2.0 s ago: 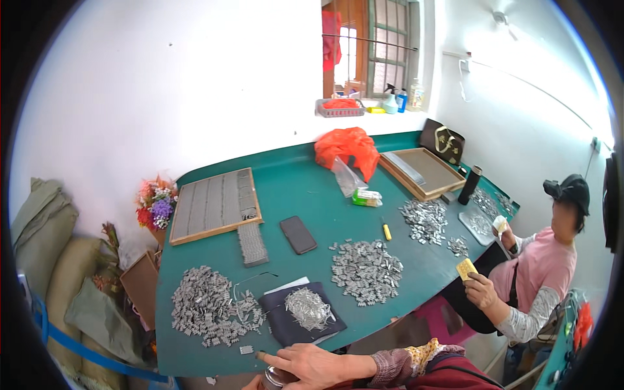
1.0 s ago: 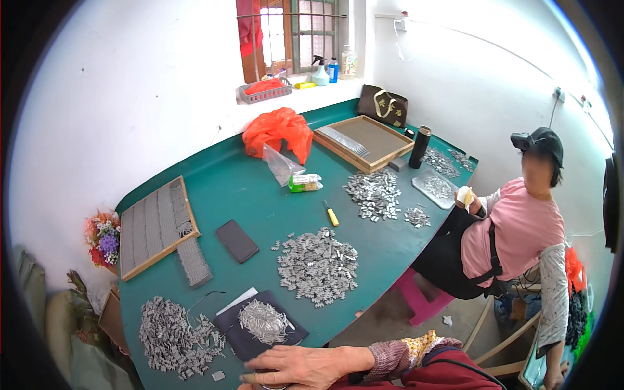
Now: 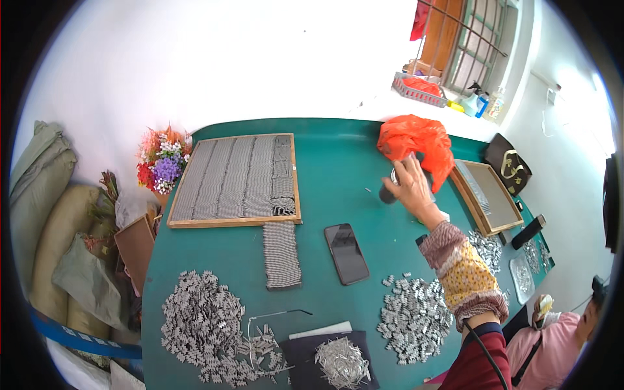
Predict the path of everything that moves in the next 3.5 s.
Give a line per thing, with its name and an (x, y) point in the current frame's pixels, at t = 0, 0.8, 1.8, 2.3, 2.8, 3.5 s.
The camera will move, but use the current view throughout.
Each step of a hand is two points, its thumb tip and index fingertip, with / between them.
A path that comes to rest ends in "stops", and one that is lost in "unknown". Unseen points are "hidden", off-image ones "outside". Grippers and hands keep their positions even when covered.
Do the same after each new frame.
thin-framed eyeglasses: (255, 341) (255, 341) (255, 341) (255, 340) (251, 334) outside
left hand: outside outside/(209, 385) (282, 387)/(279, 378) (284, 366)/(281, 355) (270, 363)/(269, 359) outside
right hand: (387, 180)/(395, 161) (394, 184)/(401, 160) outside/(338, 384) (310, 328)/(307, 314) (306, 316)/(300, 310) (366, 372)/(332, 365)

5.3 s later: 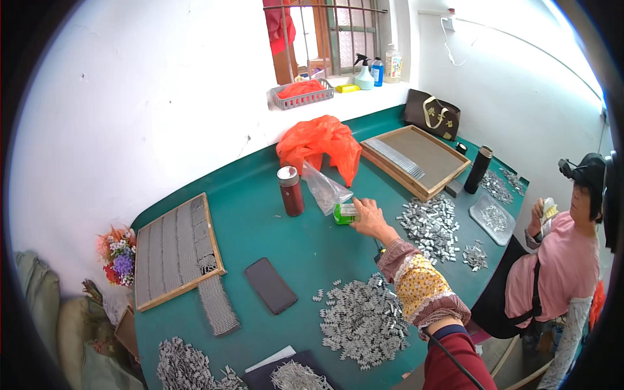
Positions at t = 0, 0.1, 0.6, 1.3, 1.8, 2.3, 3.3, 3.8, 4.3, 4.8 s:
green snack packet: (347, 214) (348, 216) (367, 210) (380, 204) (374, 206) stops
right hand: (355, 225)/(357, 199) (357, 225)/(359, 203) (373, 199)/(366, 206) (381, 199)/(392, 194) (297, 345)/(288, 325) outside unknown

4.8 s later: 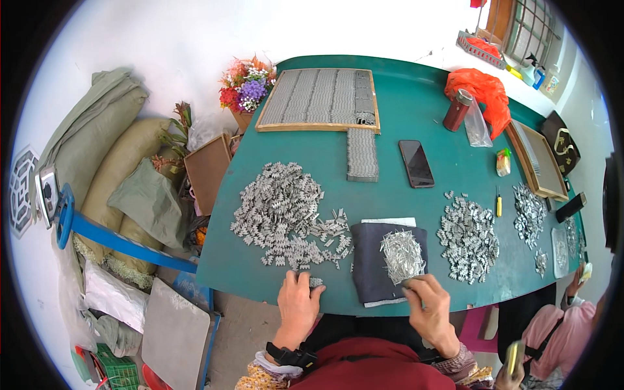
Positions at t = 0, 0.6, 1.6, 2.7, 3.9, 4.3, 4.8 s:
short metal watch band section: (315, 282) (290, 298) (290, 304) (307, 295) (313, 296) (310, 295) (316, 296)
left hand: (321, 288)/(309, 278) (305, 295)/(301, 293) (297, 306)/(294, 300) (316, 298)/(311, 287) (319, 297)/(320, 289) (315, 295)/(316, 287) (323, 298)/(325, 292)
right hand: (408, 290)/(407, 284) (321, 275)/(320, 267) (325, 281)/(324, 277) (329, 281)/(330, 282) (332, 294)/(334, 289) (330, 297)/(329, 290) (335, 295)/(336, 291)

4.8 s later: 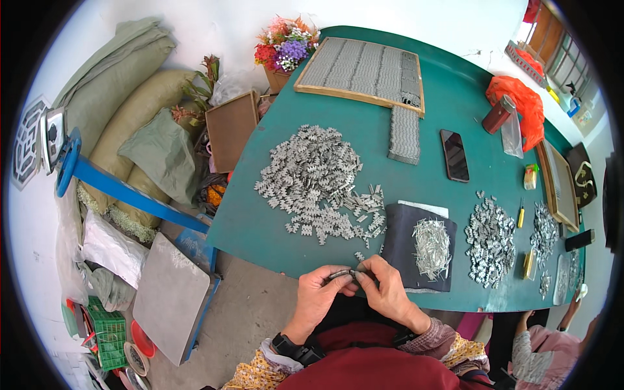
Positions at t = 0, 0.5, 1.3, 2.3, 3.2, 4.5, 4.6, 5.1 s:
short metal watch band section: (339, 274) (340, 271) (338, 248) (347, 258) (371, 255) (351, 258) (335, 246) (324, 245)
left hand: (346, 277)/(349, 270) (350, 274)/(353, 274) (351, 254)/(355, 253) (356, 261)/(359, 261) (380, 258)/(385, 256) (361, 270)/(367, 253) (347, 251)/(350, 245) (334, 247)/(338, 241)
right hand: (359, 276)/(361, 271) (364, 277)/(367, 271) (378, 247)/(379, 244) (368, 259)/(373, 254) (404, 258)/(405, 252) (423, 262)/(424, 258) (421, 263)/(422, 258) (417, 263)/(418, 258)

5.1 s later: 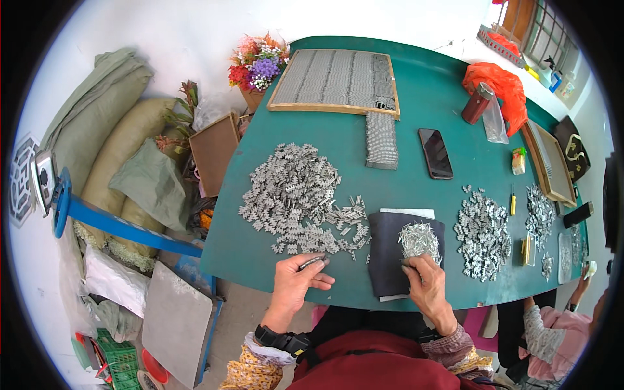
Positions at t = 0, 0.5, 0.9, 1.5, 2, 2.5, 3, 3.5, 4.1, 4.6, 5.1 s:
short metal watch band section: (311, 261) (337, 264) (393, 264) (426, 269) (436, 271) (440, 277) (423, 272) (424, 270) (437, 269) (421, 266) (417, 265)
left hand: (321, 263)/(325, 256) (347, 267)/(352, 259) (400, 267)/(403, 264) (433, 273)/(434, 273) (442, 276)/(444, 274) (447, 282)/(449, 278) (431, 274)/(432, 274) (432, 275)/(433, 274) (444, 272)/(444, 267) (429, 268)/(431, 267) (426, 266)/(427, 266)
right hand: (407, 268)/(407, 263) (462, 265)/(462, 262) (483, 279)/(485, 276) (458, 279)/(463, 278) (457, 282)/(462, 281) (448, 283)/(456, 281) (470, 271)/(472, 268) (461, 269)/(465, 266) (450, 273)/(453, 272) (462, 254)/(463, 249) (458, 246)/(461, 245)

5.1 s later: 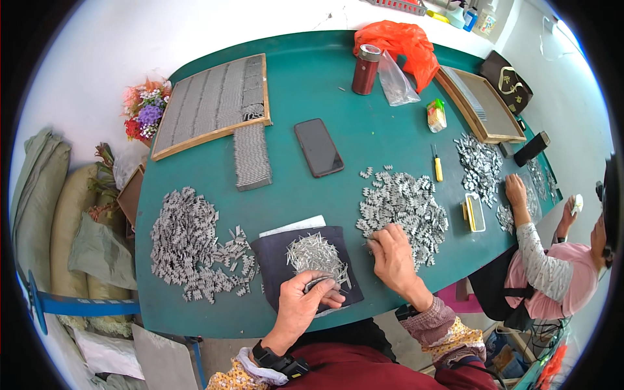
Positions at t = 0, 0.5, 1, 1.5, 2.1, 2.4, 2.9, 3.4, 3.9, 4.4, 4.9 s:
short metal watch band section: (319, 281) (324, 275) (319, 277) (319, 288) (304, 296) (255, 297) (246, 306) (250, 306) (255, 305) (260, 304) (279, 295)
left hand: (330, 280)/(333, 278) (336, 276)/(341, 271) (330, 283)/(329, 272) (328, 291)/(330, 285) (314, 299)/(317, 294) (266, 298)/(269, 294) (255, 305)/(258, 303) (259, 306)/(262, 303) unknown
right hand: (372, 242)/(375, 241) (360, 263)/(361, 261) (345, 279)/(348, 274) (344, 288)/(345, 284) (327, 294)/(328, 292) (326, 278)/(325, 275) (314, 268)/(300, 255) (320, 289)/(311, 284) (303, 253)/(297, 250) (298, 248)/(296, 246) (299, 276)/(301, 272)

